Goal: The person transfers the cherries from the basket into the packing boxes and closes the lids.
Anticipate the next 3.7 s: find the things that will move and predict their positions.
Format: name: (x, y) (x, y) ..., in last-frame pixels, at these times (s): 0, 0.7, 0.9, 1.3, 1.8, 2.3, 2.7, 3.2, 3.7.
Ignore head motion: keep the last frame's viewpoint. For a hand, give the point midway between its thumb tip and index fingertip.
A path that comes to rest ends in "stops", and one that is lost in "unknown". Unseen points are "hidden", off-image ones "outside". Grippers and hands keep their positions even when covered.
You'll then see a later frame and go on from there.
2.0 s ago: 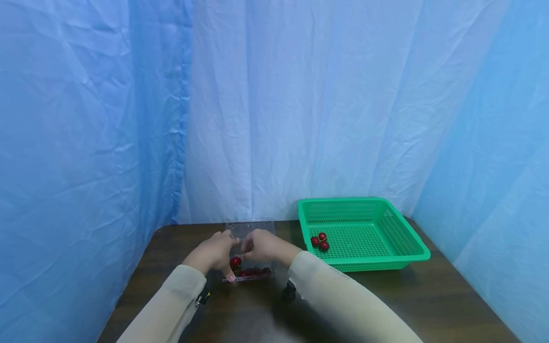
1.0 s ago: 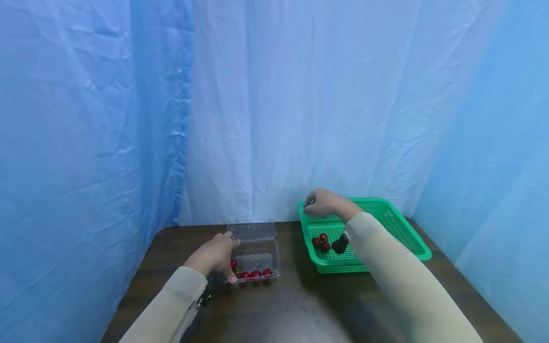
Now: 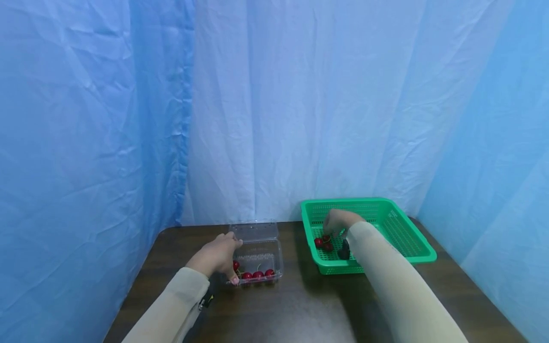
red cherry: (326, 238) (327, 238) (328, 237) (331, 227) (322, 214) (291, 218) (266, 240) (247, 262) (244, 265)
right hand: (320, 230) (320, 238) (321, 236) (325, 225) (317, 213) (287, 216) (262, 239) (246, 259) (242, 263)

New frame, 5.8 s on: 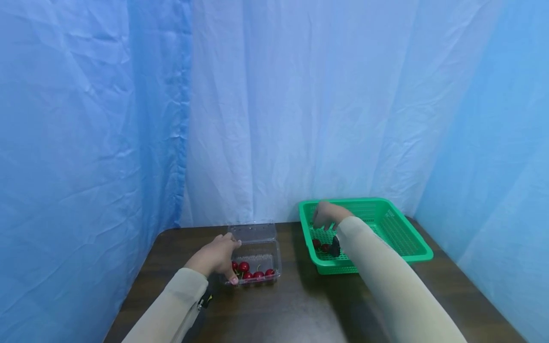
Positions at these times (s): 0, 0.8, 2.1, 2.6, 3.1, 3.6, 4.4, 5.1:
red cherry: (316, 244) (316, 242) (304, 219) (261, 247) (254, 265) stops
right hand: (309, 224) (309, 240) (300, 218) (258, 244) (249, 263) (253, 255) (300, 214) (318, 232)

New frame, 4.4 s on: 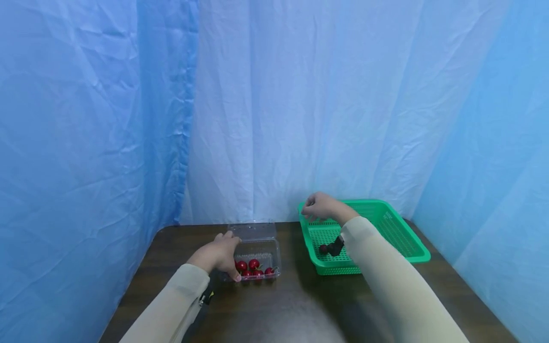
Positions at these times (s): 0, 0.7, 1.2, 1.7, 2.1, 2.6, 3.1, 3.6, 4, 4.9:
red cherry: (323, 250) (323, 250) (321, 248) (322, 245) (318, 228) (303, 214) (273, 240) (264, 261) (264, 263) (260, 262)
right hand: (300, 213) (317, 232) (316, 245) (316, 242) (311, 229) (301, 218) (267, 243) (258, 260) (259, 263) (269, 234)

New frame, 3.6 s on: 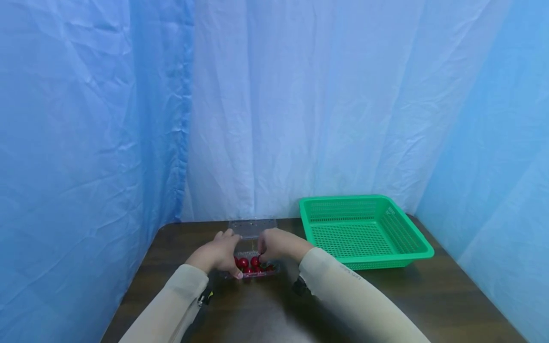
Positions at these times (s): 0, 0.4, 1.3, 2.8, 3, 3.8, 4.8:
left hand: (241, 255) (241, 255) (238, 252) (219, 239) (219, 237) (215, 225) (217, 248)
right hand: (259, 257) (260, 260) (270, 231) (266, 236) (266, 235) (272, 227) (268, 242)

